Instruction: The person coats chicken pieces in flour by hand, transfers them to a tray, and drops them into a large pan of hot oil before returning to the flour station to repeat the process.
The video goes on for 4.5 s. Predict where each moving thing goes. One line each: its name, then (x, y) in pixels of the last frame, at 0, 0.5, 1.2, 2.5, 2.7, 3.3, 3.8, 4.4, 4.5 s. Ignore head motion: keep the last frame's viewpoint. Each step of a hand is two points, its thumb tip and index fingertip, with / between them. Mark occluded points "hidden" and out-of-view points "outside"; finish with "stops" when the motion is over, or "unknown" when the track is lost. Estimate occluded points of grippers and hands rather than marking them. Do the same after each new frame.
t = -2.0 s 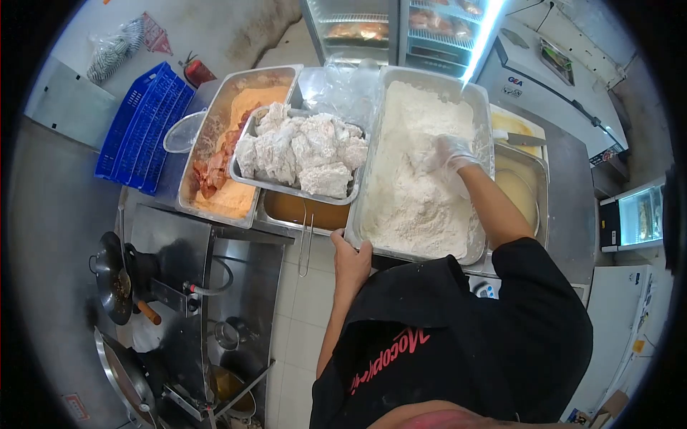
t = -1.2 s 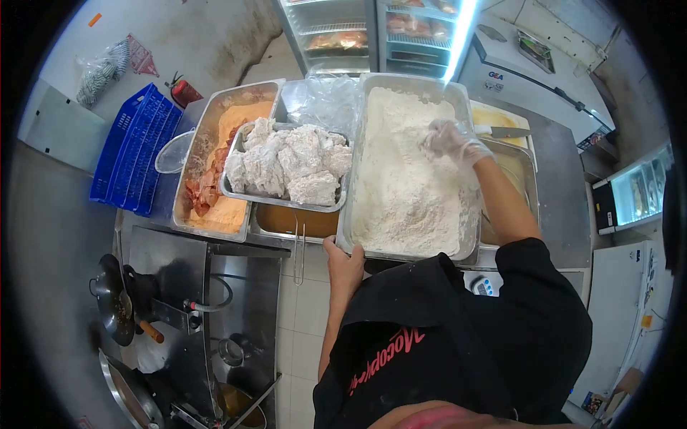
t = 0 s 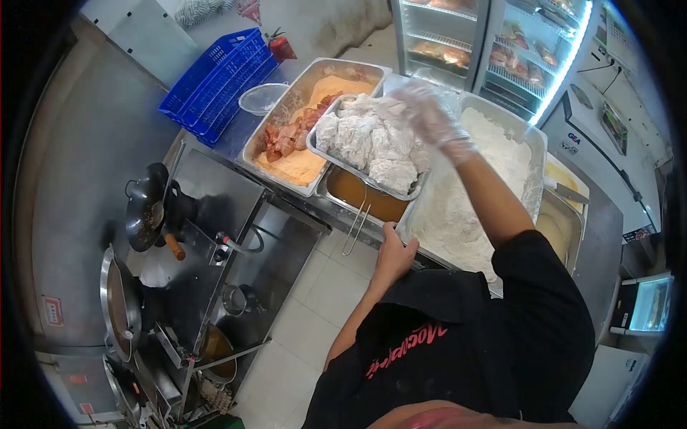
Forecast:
small floured chicken piece: (401, 107) (470, 144) (452, 213) (503, 181) (520, 187) (518, 183) (398, 105) (342, 139) (341, 144)
right hand: (400, 108)/(393, 96) (463, 147)/(467, 144) (451, 215)/(452, 203) (496, 181)/(498, 173) (514, 184)/(517, 176) (513, 181)/(517, 175) (390, 117)/(386, 98) (351, 137)/(338, 131) (353, 135)/(342, 127)

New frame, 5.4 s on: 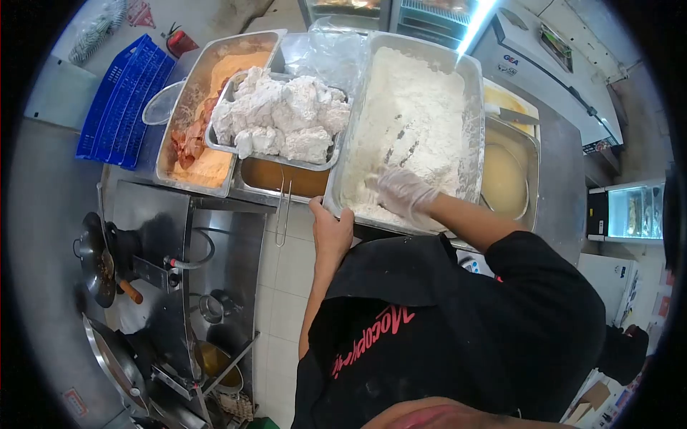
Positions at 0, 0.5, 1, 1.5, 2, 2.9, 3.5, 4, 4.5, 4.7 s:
left hand: (345, 208)/(323, 198) (345, 207)/(323, 197) (345, 210)/(324, 199) (344, 210)/(325, 199) (343, 208)/(328, 199) (342, 206)/(327, 198) (381, 213)/(359, 201) (428, 205)/(418, 206) (266, 166)/(267, 165) (273, 157)/(273, 149)
right hand: (381, 205)/(370, 177) (403, 196)/(408, 180) (380, 77)/(400, 68) (360, 177)/(359, 162) (417, 181)/(415, 177) (383, 147)/(382, 145) (411, 120)/(400, 122) (411, 117)/(406, 111) (424, 117)/(424, 117) (415, 116)/(418, 112)

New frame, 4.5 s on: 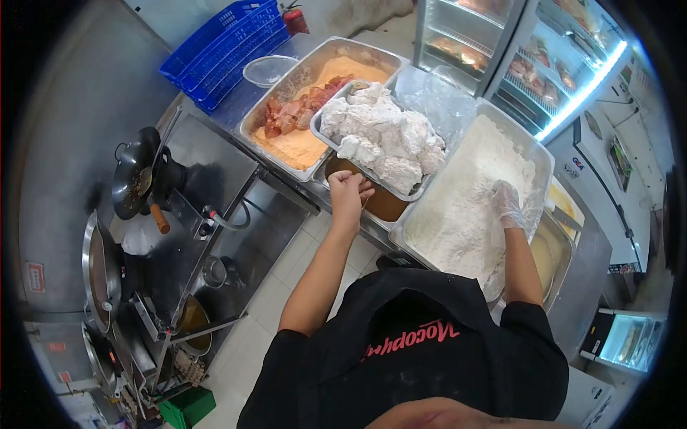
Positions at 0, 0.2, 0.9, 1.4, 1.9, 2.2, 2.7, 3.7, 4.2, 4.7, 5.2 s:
small rectangular metal tray: (380, 139) (379, 140) (381, 147) (374, 158) (365, 161) (359, 166) (371, 151) (400, 125) (450, 101) (436, 93) (440, 94)
small floured chicken piece: (360, 150) (359, 151) (354, 150) (357, 174) (370, 171) (373, 175) (385, 158) (403, 141) (448, 112) (428, 103) (433, 109)
floured chicken piece: hidden hidden hidden hidden hidden hidden (325, 160) (398, 70) outside outside outside
floured chicken piece: hidden hidden hidden hidden hidden hidden hidden (343, 122) (382, 49) (370, 41) (372, 43)
left hand: (360, 174)/(359, 174) (367, 169)/(367, 162) (369, 170)/(362, 151) (383, 187)/(362, 174) (399, 169)/(363, 176) (397, 168)/(363, 182) (405, 149)/(371, 170) (439, 152)/(395, 148) (484, 139)/(432, 105) (467, 138)/(422, 99) (474, 143)/(426, 107)
right hand: (494, 191)/(494, 191) (488, 187)/(491, 184) (505, 171)/(512, 163) (432, 95)/(416, 81) (377, 112)/(352, 120) (364, 115)/(344, 126) (364, 104)/(345, 111) (409, 60)/(404, 61) outside outside outside

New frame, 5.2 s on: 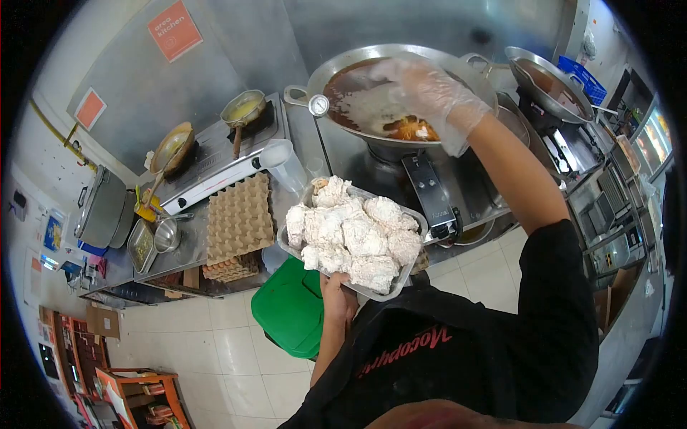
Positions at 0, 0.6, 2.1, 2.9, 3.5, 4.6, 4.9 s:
floured chicken piece: (324, 225) hidden (333, 206) (406, 112) hidden hidden hidden
floured chicken piece: (296, 223) (304, 223) (304, 218) (303, 206) (302, 207) (314, 215) (308, 207)
left hand: (347, 277)/(335, 250) (344, 282)/(332, 256) (344, 269)/(334, 245) (343, 265)/(335, 237) stops
right hand: (393, 99)/(382, 88) (332, 258)/(321, 234) (340, 218)/(325, 204) (409, 105)/(398, 99) (324, 213)/(304, 188) (326, 206)/(311, 202) (317, 198)/(305, 189)

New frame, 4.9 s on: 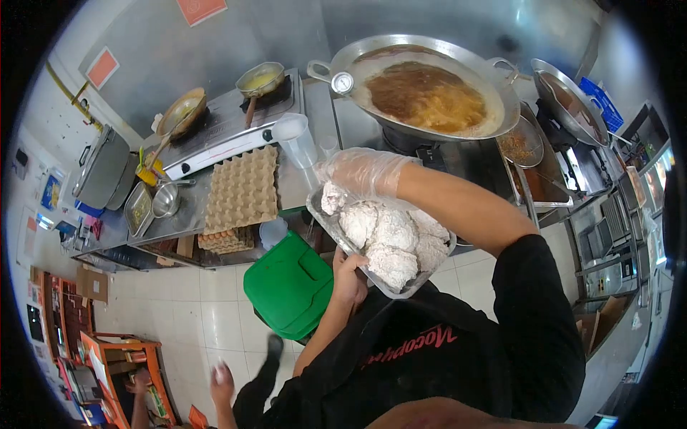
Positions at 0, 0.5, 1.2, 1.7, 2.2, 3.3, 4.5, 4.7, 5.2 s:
small rectangular metal tray: (381, 234) (379, 226) (375, 226) (372, 228) (368, 233) (368, 234) (369, 234) (371, 233) (368, 228)
floured chicken piece: (335, 196) (397, 112) (431, 105) hidden hidden hidden hidden hidden hidden
floured chicken piece: hidden (370, 180) (359, 179) (348, 187) (344, 192) (330, 228) (329, 221) (345, 187) (431, 73)
left hand: (365, 259)/(358, 233) (365, 261)/(355, 230) (365, 264)/(352, 235) (365, 266)/(350, 236) stops
right hand: (346, 189)/(333, 176) (392, 108)/(375, 87) (414, 76)/(402, 60) (347, 169)/(344, 173) (343, 175)/(340, 175) (346, 244)/(335, 234) (338, 222)/(321, 207) (355, 200)/(330, 176) (425, 71)/(418, 64)

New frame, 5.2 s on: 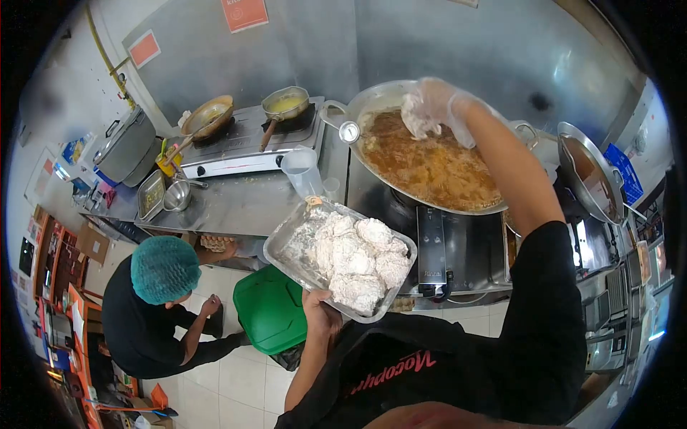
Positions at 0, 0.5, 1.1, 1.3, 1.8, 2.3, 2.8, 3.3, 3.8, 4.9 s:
small rectangular metal tray: (341, 257) (338, 261) (336, 259) (335, 258) (341, 257) (340, 257) (334, 259) (333, 259) (323, 258) (333, 249)
floured chicken piece: (374, 232) (369, 232) (367, 236) (359, 237) (342, 241) (343, 239) (345, 251) (338, 247) (329, 233) (406, 113)
left hand: (327, 295)/(321, 266) (328, 295)/(319, 269) (327, 293)/(316, 266) (326, 292)/(315, 265) (328, 288)/(322, 273) (326, 288)/(323, 276) (323, 290)/(319, 275) (322, 292)/(317, 275) (315, 288)/(309, 276) (316, 282)/(318, 255)
right hand: (413, 113)/(409, 107) (364, 112)/(357, 100) (355, 252)/(318, 245) (352, 254)/(314, 249) (342, 266)/(301, 271) (346, 260)/(311, 262) (350, 264)/(321, 261) (343, 265)/(327, 261) (334, 252)/(302, 243) (399, 125)/(387, 99)

